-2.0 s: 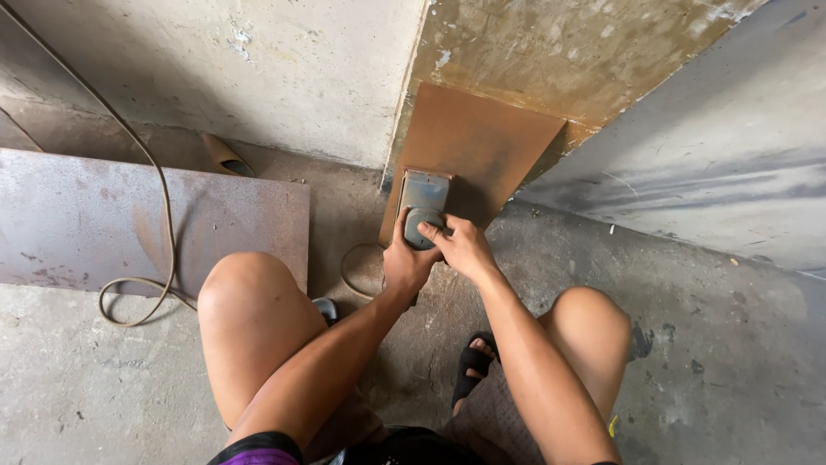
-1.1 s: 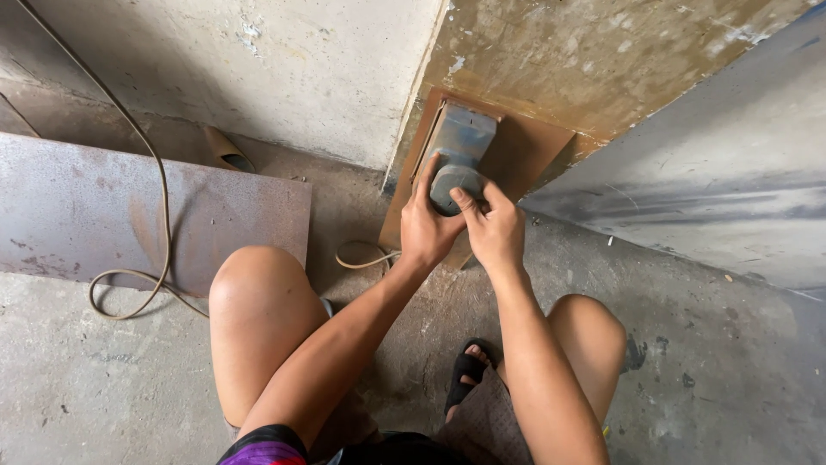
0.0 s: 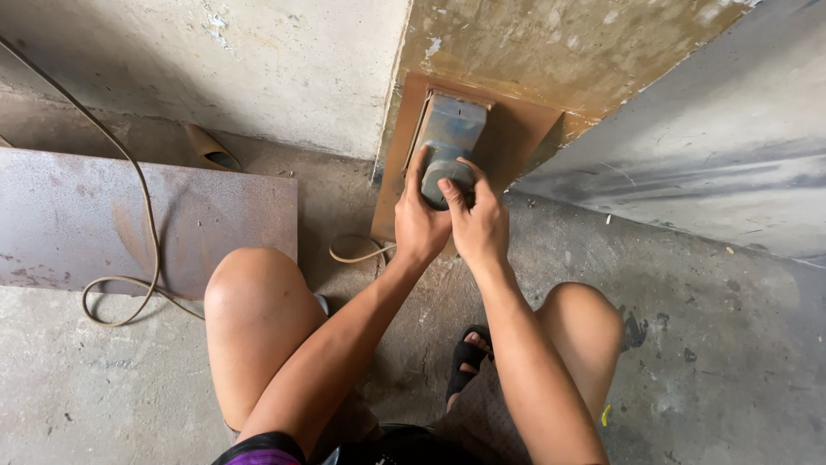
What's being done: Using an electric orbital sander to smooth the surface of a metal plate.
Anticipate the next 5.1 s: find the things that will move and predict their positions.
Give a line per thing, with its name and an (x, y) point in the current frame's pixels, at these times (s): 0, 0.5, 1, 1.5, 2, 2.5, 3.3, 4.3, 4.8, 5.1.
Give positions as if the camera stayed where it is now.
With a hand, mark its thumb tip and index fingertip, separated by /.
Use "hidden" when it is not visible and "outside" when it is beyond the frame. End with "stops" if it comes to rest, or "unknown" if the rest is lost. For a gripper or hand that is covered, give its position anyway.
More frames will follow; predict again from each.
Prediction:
grey corded orbital sander: (449, 152) (437, 150) (429, 150) (431, 161) (432, 167) (428, 172) (421, 175) (422, 175) (435, 180) (434, 179)
left hand: (460, 195)/(421, 149) (455, 190)/(413, 145) (444, 192)/(404, 147) (445, 199)/(409, 154) (443, 204)/(408, 160) (437, 209)/(403, 167) (435, 214)/(398, 171) (437, 215)/(400, 173) (430, 218)/(410, 180) (433, 222)/(419, 178)
right hand: (443, 178)/(458, 163) (429, 176)/(446, 157) (421, 177)/(442, 161) (425, 183)/(445, 167) (422, 189)/(444, 173) (419, 195)/(434, 179) (415, 198)/(427, 184) (416, 199)/(429, 186) (406, 202)/(449, 190) (420, 196)/(453, 194)

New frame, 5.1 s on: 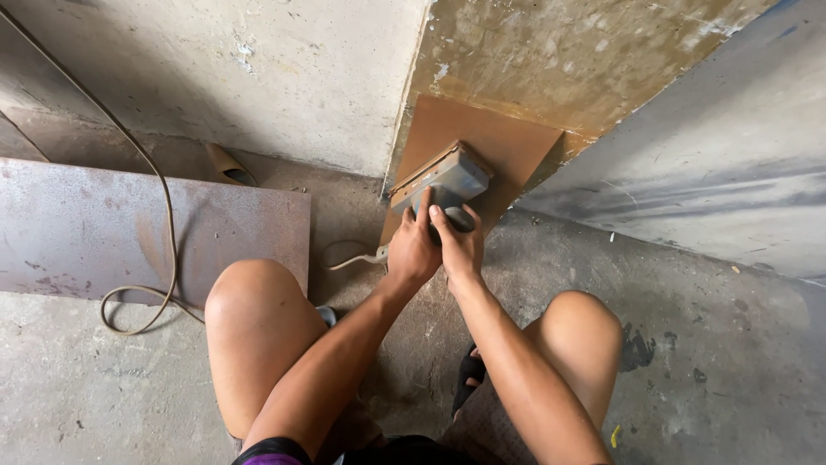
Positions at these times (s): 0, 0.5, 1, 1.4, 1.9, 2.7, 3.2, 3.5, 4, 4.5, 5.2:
grey corded orbital sander: (443, 191) (446, 193) (447, 193) (446, 188) (452, 191) (462, 190) (456, 198) (457, 189) (467, 181) (467, 172) (444, 190)
left hand: (442, 232)/(428, 190) (452, 251)/(434, 186) (427, 213)/(415, 240) (396, 182)/(394, 211) (408, 181)/(405, 207) (400, 170)/(394, 189) (399, 179)/(393, 193) (397, 175)/(390, 186) (408, 164)/(401, 176) (406, 160)/(398, 167) (387, 180)/(374, 185)
right hand: (429, 207)/(461, 207) (463, 196)/(468, 203) (482, 197)/(468, 209) (483, 196)/(463, 208) (480, 198)/(470, 212) (490, 199)/(480, 214) (487, 206)/(477, 220) (488, 195)/(479, 211) (503, 186)/(492, 202) (504, 178)/(488, 194) (473, 195)/(469, 206)

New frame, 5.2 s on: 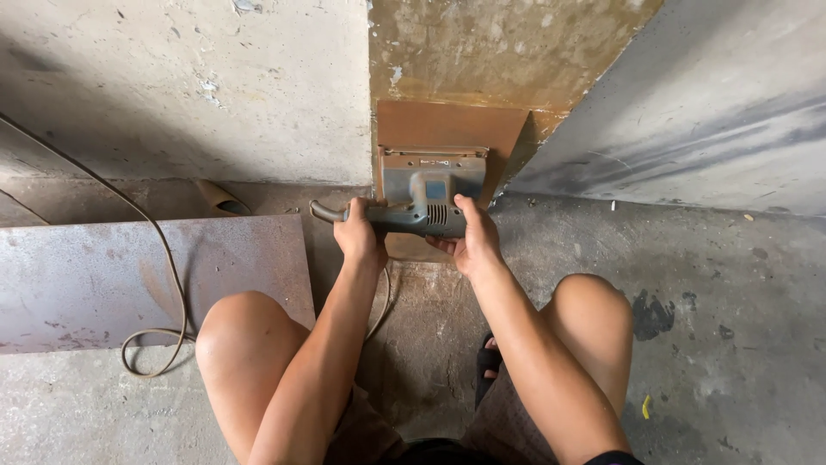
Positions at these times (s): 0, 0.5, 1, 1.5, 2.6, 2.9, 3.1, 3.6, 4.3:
grey corded orbital sander: (427, 195) (425, 190) (429, 181) (433, 179) (426, 194) (430, 189) (429, 191) (429, 193) (431, 184)
left hand: (369, 195)/(358, 201) (358, 189)/(350, 196) (364, 168)/(359, 176) (366, 171)/(362, 174) (364, 193)/(354, 197) (367, 186)/(361, 192) (366, 185)/(359, 189) stops
right hand: (457, 195)/(456, 206) (452, 189)/(453, 199) (460, 179)/(457, 191) (464, 176)/(463, 190) (455, 192)/(457, 203) (462, 192)/(461, 205) (461, 192)/(460, 205) (462, 194)/(460, 205) (466, 184)/(462, 195)

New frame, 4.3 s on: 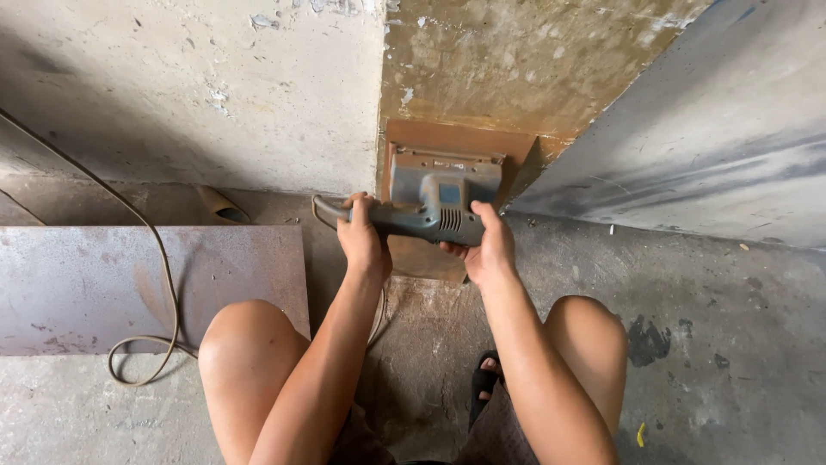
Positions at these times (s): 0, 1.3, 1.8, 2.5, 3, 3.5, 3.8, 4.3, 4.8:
grey corded orbital sander: (438, 199) (446, 185) (443, 187) (432, 206) (460, 189) (443, 190) (466, 184) (444, 191) (435, 194)
left hand: (371, 195)/(361, 197) (382, 181)/(372, 176) (377, 184)/(366, 179) (371, 198)/(363, 195) (394, 185)/(388, 184) (374, 185)/(366, 181) (401, 188)/(393, 186) (371, 188)/(367, 200) (362, 195)/(359, 207)
right hand: (472, 201)/(468, 212) (481, 193)/(477, 204) (475, 190)/(470, 203) (467, 212)/(464, 220) (498, 196)/(492, 204) (480, 195)/(474, 206) (505, 191)/(501, 203) (481, 192)/(478, 202) (472, 195)/(468, 204)

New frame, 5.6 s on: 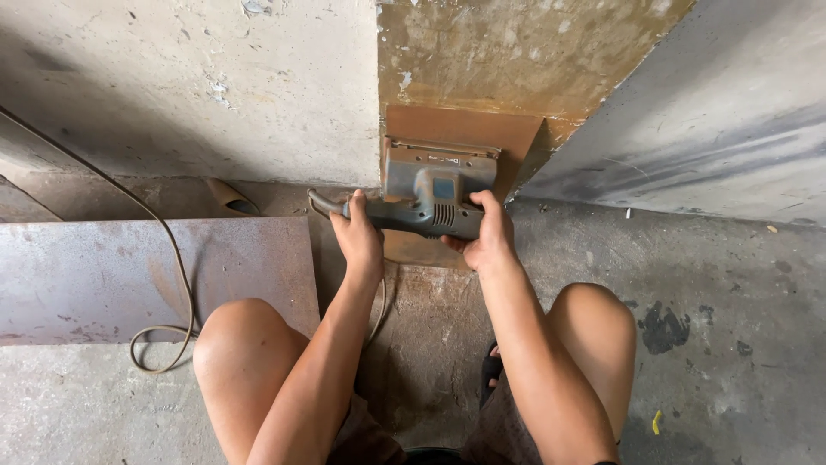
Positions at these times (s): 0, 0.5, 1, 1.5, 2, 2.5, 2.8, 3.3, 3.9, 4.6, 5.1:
grey corded orbital sander: (434, 194) (426, 199) (443, 206) (444, 195) (453, 209) (463, 216) (465, 213) (464, 207) (472, 210) (469, 204) (461, 211)
left hand: (359, 192)/(355, 202) (355, 200)/(353, 217) (376, 202)/(369, 213) (376, 195)/(372, 208) (394, 202)/(386, 215) (406, 214)/(400, 227) (406, 211)/(400, 223) (398, 206)/(393, 219) (406, 211)/(402, 225) (402, 205)/(396, 221) (399, 208)/(391, 223)
right hand: (472, 193)/(468, 203) (461, 201)/(461, 210) (486, 211)/(481, 218) (485, 199)/(483, 209) (497, 211)/(489, 218) (508, 219)/(498, 226) (508, 216)/(500, 224) (507, 210)/(496, 217) (517, 209)/(505, 217) (516, 204)/(506, 210) (501, 213)/(493, 221)

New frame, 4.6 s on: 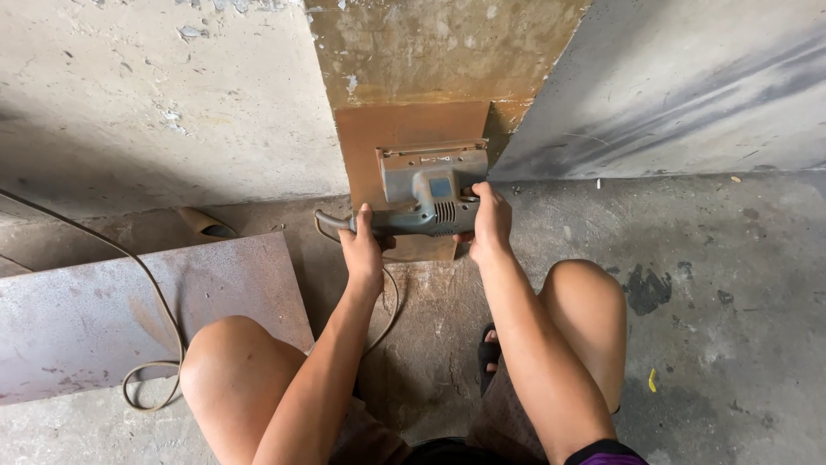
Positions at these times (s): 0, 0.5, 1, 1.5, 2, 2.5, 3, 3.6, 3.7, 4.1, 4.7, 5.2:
grey corded orbital sander: (430, 194) (423, 201) (392, 210) (411, 190) (407, 197) (407, 192) (407, 187) (405, 181) (406, 179) (405, 176) (403, 170) (422, 160)
left hand: (364, 204)/(362, 220) (361, 207)/(357, 224) (327, 219)/(321, 233) (345, 196)/(340, 208) (338, 205)/(335, 216) (336, 201)/(332, 211) (335, 196)/(331, 206) (332, 190)/(331, 198) (332, 189)/(331, 197) (331, 187)/(330, 194) (328, 177)/(329, 182) (349, 167)/(351, 175)
right hand: (475, 187)/(468, 195) (463, 198)/(457, 207) (424, 203)/(423, 209) (449, 185)/(448, 194) (440, 189)/(441, 197) (441, 185)/(441, 191) (442, 178)/(442, 186) (442, 172)/(440, 177) (443, 170)/(441, 175) (441, 167)/(441, 171) (439, 160)/(439, 166) (462, 150)/(461, 161)

